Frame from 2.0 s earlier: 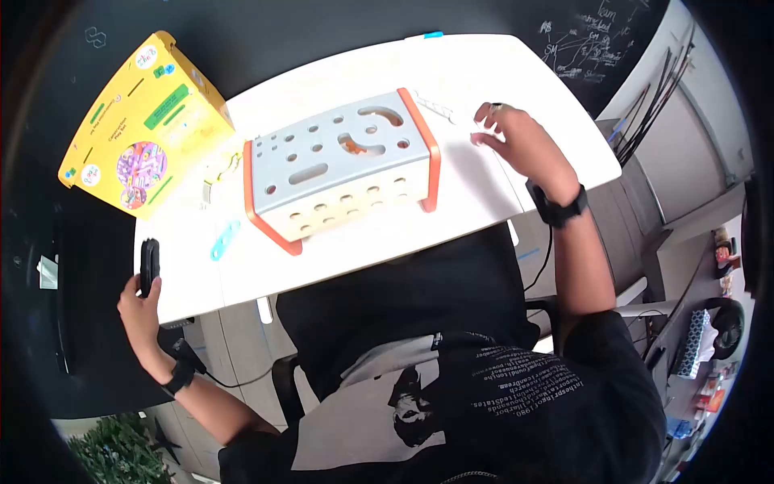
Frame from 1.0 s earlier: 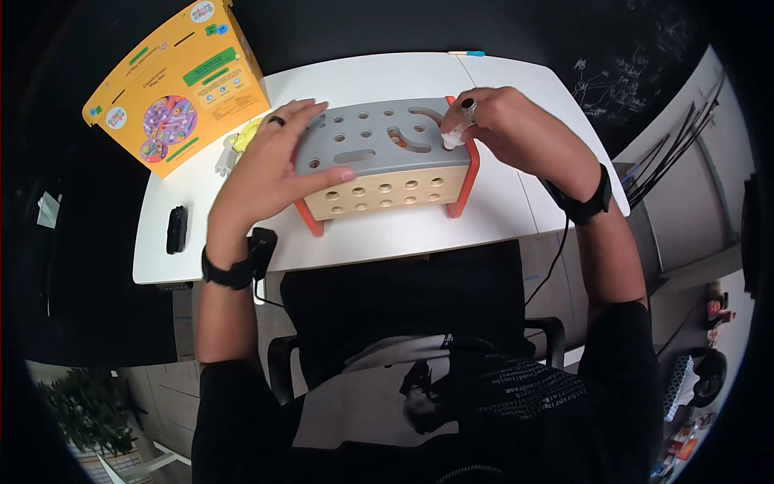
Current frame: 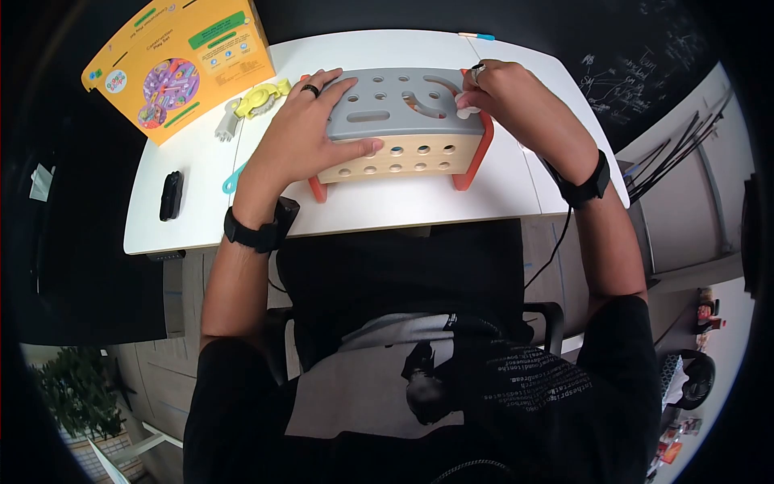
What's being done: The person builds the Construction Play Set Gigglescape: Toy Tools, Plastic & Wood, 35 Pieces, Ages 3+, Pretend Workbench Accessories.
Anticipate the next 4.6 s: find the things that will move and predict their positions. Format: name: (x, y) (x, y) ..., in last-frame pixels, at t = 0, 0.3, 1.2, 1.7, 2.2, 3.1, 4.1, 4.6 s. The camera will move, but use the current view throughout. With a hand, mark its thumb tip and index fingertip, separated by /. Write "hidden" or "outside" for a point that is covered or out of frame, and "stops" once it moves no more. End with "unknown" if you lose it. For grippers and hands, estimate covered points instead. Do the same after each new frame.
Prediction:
right hand: (463, 94)/(477, 95) (443, 91)/(479, 94) (457, 88)/(433, 61) (452, 94)/(451, 91) (432, 98)/(464, 94) (445, 89)/(452, 86) (453, 87)/(431, 75) (442, 104)/(433, 73)

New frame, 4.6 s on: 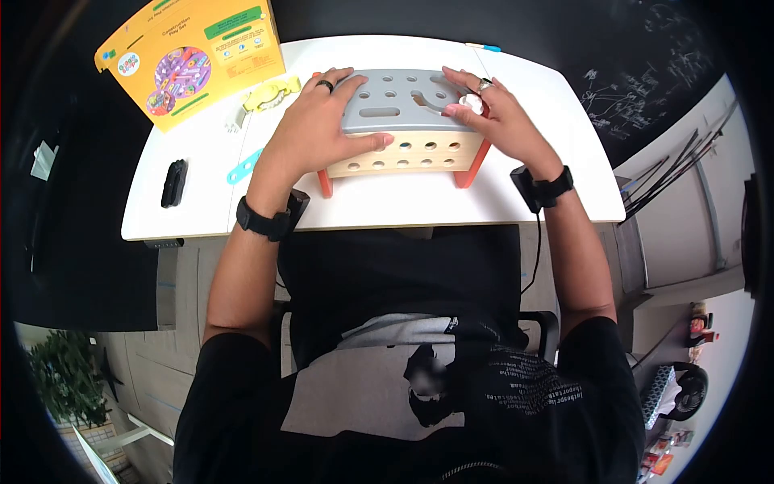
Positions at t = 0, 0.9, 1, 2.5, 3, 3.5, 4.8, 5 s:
right hand: (450, 107)/(442, 77) (456, 98)/(447, 67) (460, 93)/(455, 65) (465, 104)/(467, 94) (456, 106)/(473, 102) (461, 107)/(470, 98) (482, 110)/(464, 91) (481, 108)/(468, 87)

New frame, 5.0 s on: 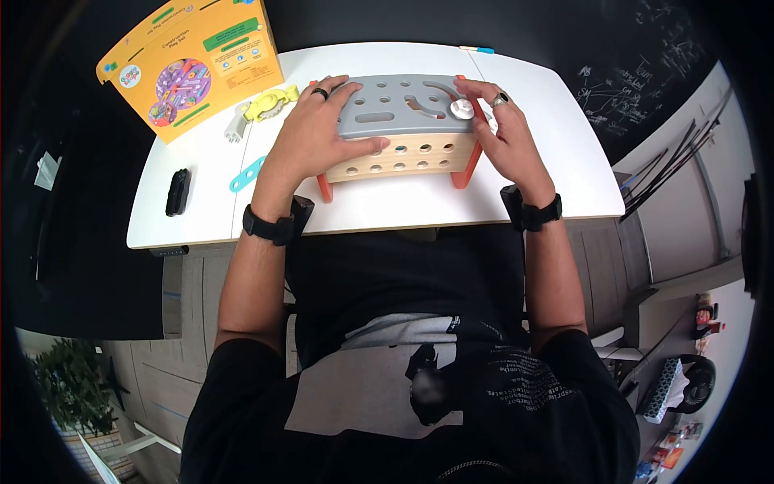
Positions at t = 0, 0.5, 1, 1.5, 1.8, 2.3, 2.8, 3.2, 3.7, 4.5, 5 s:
toy workbench: (400, 127) (401, 128) (401, 129) (403, 127) (401, 128) (399, 128) (400, 129) (402, 128) (394, 130) (397, 130) (370, 130)
large white toy bolt: (462, 109) (464, 109) (467, 108) (469, 109) (467, 109) (463, 110) (465, 110) (470, 109) (465, 108) (467, 109) (429, 102)
left hand: (383, 143)/(352, 86) (384, 143)/(353, 87) (381, 144)/(352, 85) (382, 145)/(351, 85) (382, 144)/(351, 84) (381, 143)/(352, 85) (384, 143)/(353, 85) (386, 143)/(357, 77) (391, 147)/(359, 90) (389, 148)/(357, 93) (333, 151)/(326, 93)
right hand: (473, 109)/(460, 89) (460, 117)/(458, 80) (463, 109)/(463, 76) (463, 111)/(463, 77) (441, 108)/(455, 84) (449, 107)/(455, 86) (451, 104)/(457, 84) (452, 101)/(457, 85) (450, 99)/(458, 84) (476, 103)/(481, 74) (491, 153)/(496, 145)

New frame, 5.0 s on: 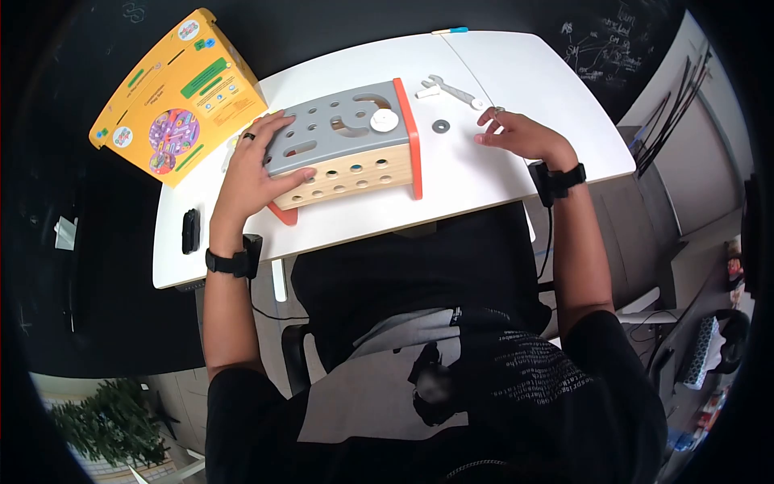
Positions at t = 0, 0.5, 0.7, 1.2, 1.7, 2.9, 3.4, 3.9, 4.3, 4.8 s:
toy workbench: (343, 143) (343, 145) (347, 136) (341, 141) (332, 144) (319, 154) (350, 137) stops
gray toy bolt: hidden hidden hidden (297, 112) (297, 112) (297, 112) (297, 112) (301, 109) (241, 68) (400, 179)
small white toy bolt: (427, 93) (427, 93) (423, 86) (402, 78) hidden hidden hidden hidden hidden hidden
left hand: (312, 171)/(294, 117) (308, 172)/(291, 119) (318, 167)/(288, 119) (316, 177)/(281, 129) (313, 185)/(279, 132) (286, 194)/(263, 140) (258, 94)/(263, 83) (290, 118)/(296, 108) (239, 67)/(239, 68) (406, 199)/(394, 181)
right hand: (475, 136)/(482, 126) (453, 106)/(441, 83) (437, 94)/(421, 81) (410, 86)/(403, 78) (373, 114)/(378, 103) (405, 118)/(387, 96) (406, 129)/(403, 86) stops

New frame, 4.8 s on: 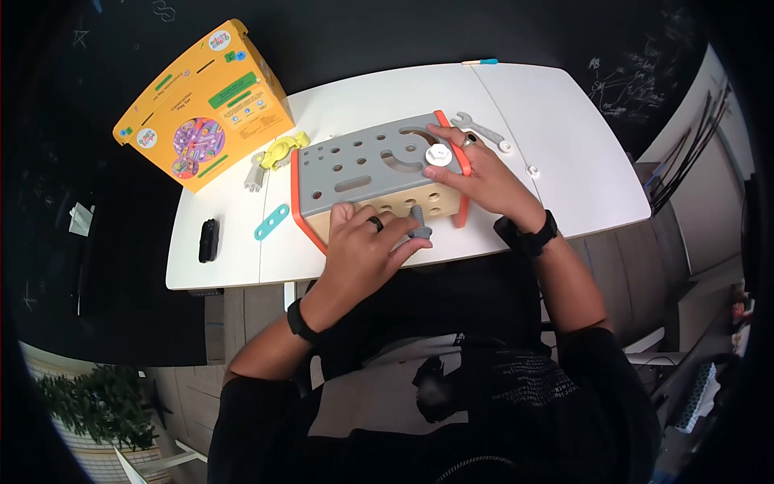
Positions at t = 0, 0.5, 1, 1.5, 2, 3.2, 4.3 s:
toy workbench: (379, 177) (380, 172) (380, 172) (380, 167) (316, 127) (417, 241) (434, 262)
gray toy bolt: (418, 224) (412, 215) (405, 198) hidden hidden (348, 218) (387, 236)
gray toy nut: (464, 165) (464, 165) (464, 165) (464, 165) (464, 165) (404, 242) (404, 237)
left hand: (422, 244)/(412, 226) (416, 234)/(402, 216) (407, 207)/(391, 164) (392, 189)/(419, 157) (282, 152)/(248, 101) (375, 249)/(356, 188) (394, 267)/(375, 204)
right hand: (427, 171)/(430, 133) (425, 171)/(433, 127) (425, 169)/(435, 127) (433, 161)/(438, 124) (482, 146)/(477, 128) (411, 234)/(398, 223) (413, 208)/(413, 246)

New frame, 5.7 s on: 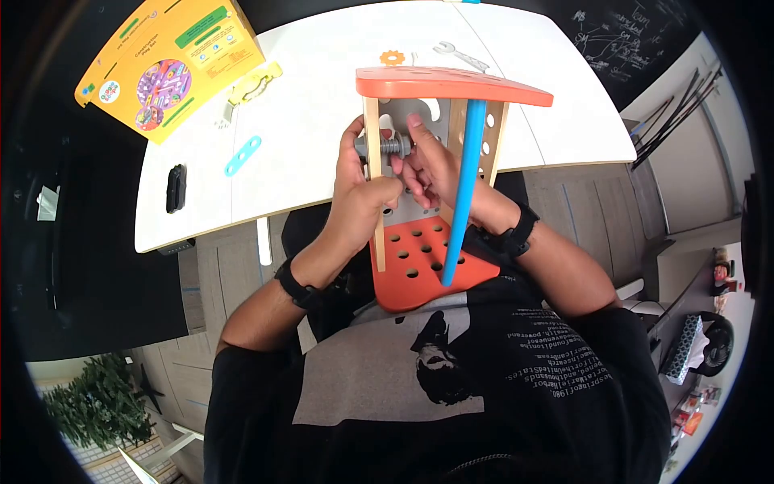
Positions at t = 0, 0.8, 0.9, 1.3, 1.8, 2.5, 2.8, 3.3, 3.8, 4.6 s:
toy workbench: (435, 179) (435, 182) (436, 182) (436, 183) (435, 184) (436, 183) (435, 182) (436, 183) (440, 182) (363, 99)
gray toy nut: (405, 146) (401, 149) (400, 149) (397, 149) (392, 150) (388, 149) (386, 150) (385, 150) (389, 152) hidden
left hand: (394, 183)/(373, 117) (395, 187)/(374, 122) (394, 188)/(373, 122) (395, 186)/(375, 123) (394, 182)/(374, 121) (395, 182)/(372, 119) (395, 182)/(372, 120) (396, 184)/(374, 119) (396, 188)/(370, 118) (322, 124)/(291, 69)
right hand: (410, 112)/(415, 175) (412, 119)/(404, 165) (411, 123)/(405, 168) (404, 137)/(400, 164) (395, 144)/(390, 155) (393, 132)/(391, 157) (391, 134)/(393, 162) (386, 150)/(376, 152) (386, 151)/(376, 145) (464, 120)/(417, 122)

